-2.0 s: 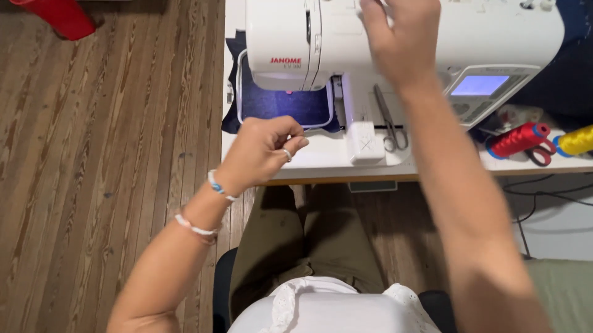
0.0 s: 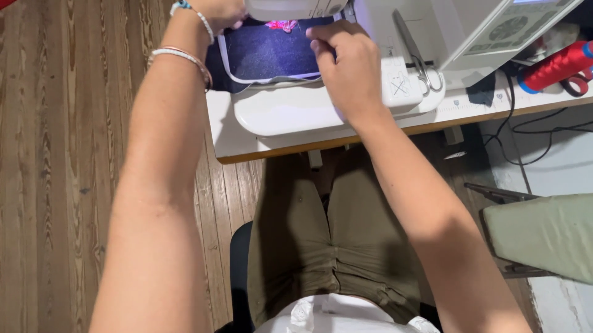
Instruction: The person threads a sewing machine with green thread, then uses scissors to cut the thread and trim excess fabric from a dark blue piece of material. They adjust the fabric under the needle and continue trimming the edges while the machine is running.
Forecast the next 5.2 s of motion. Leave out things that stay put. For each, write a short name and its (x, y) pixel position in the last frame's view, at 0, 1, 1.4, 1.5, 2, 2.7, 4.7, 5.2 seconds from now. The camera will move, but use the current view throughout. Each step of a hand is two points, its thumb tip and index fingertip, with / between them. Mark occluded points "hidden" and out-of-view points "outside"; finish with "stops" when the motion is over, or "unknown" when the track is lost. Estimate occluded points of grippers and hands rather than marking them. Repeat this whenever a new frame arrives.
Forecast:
silver metal scissors: (417, 57) (417, 57) (422, 58) (420, 60) (510, 133) (482, 80) (440, 71) (440, 71)
thin green thread: (304, 35) (341, 157) (407, 158) (422, 160) (417, 85) (356, 72) (356, 67) (288, 39)
left hand: (250, 12)/(231, 23) (322, 134)/(340, 133) (399, 157)/(390, 158) (416, 163)/(407, 166) (392, 81)/(398, 89) (378, 102)/(374, 113) (346, 114)/(353, 176) unknown
right hand: (317, 41)/(307, 36) (358, 153)/(343, 158) (436, 80)/(434, 69) (433, 84)/(434, 69) (515, 173)/(508, 129) (493, 116)/(498, 89) unknown

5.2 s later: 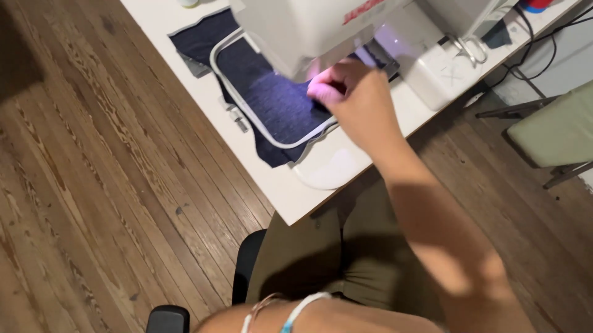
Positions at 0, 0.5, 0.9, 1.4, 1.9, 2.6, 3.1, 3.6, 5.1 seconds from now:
thin green thread: (310, 90) (314, 75) (311, 94) (309, 84) (309, 85) (308, 84) (310, 87) (306, 87) (254, 69)
right hand: (310, 90)/(313, 95) (316, 66)/(338, 86) (308, 93)/(313, 89) (329, 82)/(345, 87) (322, 85)/(351, 91) (324, 79)/(345, 88) (332, 86)/(347, 84) (326, 84)/(343, 86) (328, 82)/(331, 90)

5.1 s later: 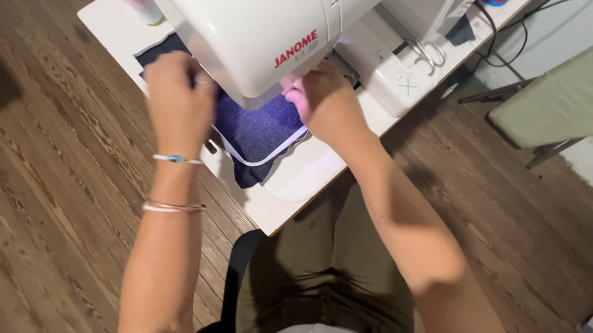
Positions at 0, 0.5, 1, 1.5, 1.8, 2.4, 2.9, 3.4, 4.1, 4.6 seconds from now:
silver metal scissors: (418, 49) (418, 49) (418, 49) (418, 49) (418, 49) (418, 49) (418, 49) (418, 49) (412, 41) (442, 72)
thin green thread: (219, 87) (167, 107) (149, 144) (141, 151) (152, 136) (263, 97) (241, 91) (155, 102) hidden hidden
left hand: (198, 81)/(196, 81) (131, 108)/(134, 104) (104, 165)/(110, 157) (95, 175)/(93, 176) (112, 152)/(109, 155) (246, 110)/(256, 103) (225, 85)/(222, 81) (125, 106)/(130, 110) (189, 133)/(183, 116) (226, 113)/(226, 100)
right hand: (293, 93)/(298, 101) (292, 102)/(294, 104) (289, 104)/(295, 98) (271, 100)/(291, 86) (282, 79)/(296, 92) (292, 107)/(290, 115) (301, 91)/(305, 101) (323, 118)/(330, 99) (439, 64)/(431, 58) (481, 102)/(458, 75)

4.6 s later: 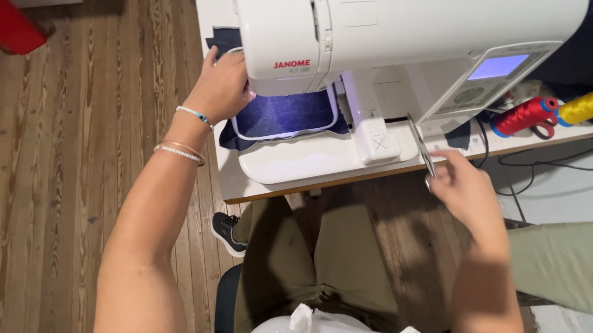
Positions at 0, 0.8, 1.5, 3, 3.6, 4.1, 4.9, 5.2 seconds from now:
silver metal scissors: (423, 152) (352, 207) (296, 129) (403, 111) stops
left hand: (246, 91)/(252, 82) (263, 96)/(269, 72) (243, 116)/(244, 118) (500, 191)/(498, 194) (425, 215)/(428, 219) (392, 232)/(393, 237) (325, 252)/(326, 263) (309, 265)/(311, 276)
right hand: (435, 184)/(429, 157) (355, 235)/(354, 206) (297, 134)/(295, 122) (523, 168)/(521, 173) (473, 123)/(475, 103) (494, 141)/(515, 113) (507, 184)/(501, 172) (448, 330)/outside

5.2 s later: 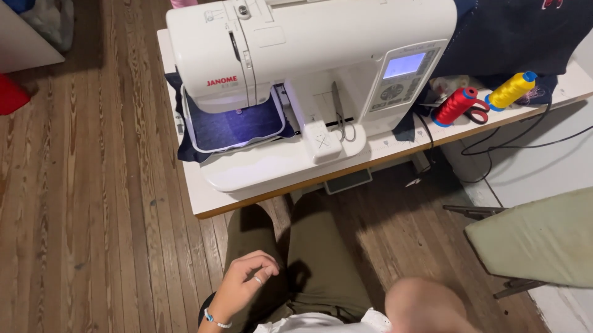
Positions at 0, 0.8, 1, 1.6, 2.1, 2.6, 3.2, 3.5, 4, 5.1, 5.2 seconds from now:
silver metal scissors: (340, 115) (340, 115) (340, 115) (335, 116) (347, 133) (358, 203) (300, 176) (299, 175) (303, 172) (305, 211) (295, 210)
left hand: (272, 266)/(276, 278) (230, 261)/(238, 268) (203, 215)/(216, 215) (248, 169)/(249, 156) (252, 178)/(253, 166) (270, 170)/(271, 159) (286, 172)/(284, 153) (285, 173)/(284, 153) (287, 172)/(286, 154) (269, 178)/(260, 148) (268, 181)/(260, 154)

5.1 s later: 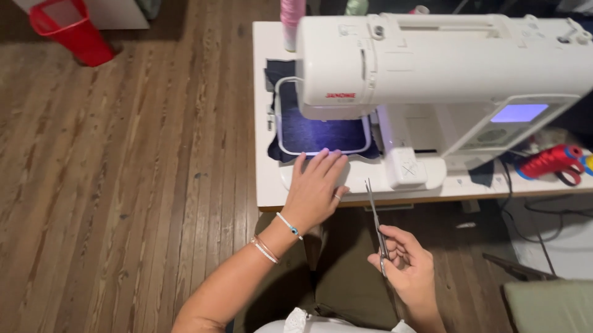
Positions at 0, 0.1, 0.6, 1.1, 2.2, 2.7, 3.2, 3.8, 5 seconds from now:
silver metal scissors: (378, 231) (367, 228) (362, 231) (366, 257) (368, 258) (382, 270) (384, 272) (381, 271) (394, 261)
left hand: (346, 188)/(345, 158) (344, 192)/(344, 163) (343, 194)/(343, 171) (343, 193)/(343, 170) (341, 194)/(343, 175) (346, 193)/(343, 175) (351, 203)/(351, 175) (350, 205)/(351, 176) (282, 134)/(281, 116)
right hand: (372, 258)/(381, 231) (365, 257)/(372, 229) (358, 260)/(366, 232) (361, 285)/(366, 256) (367, 286)/(370, 259) (375, 299)/(383, 273) (377, 303)/(387, 276) (376, 302)/(384, 276) (388, 291)/(398, 267)

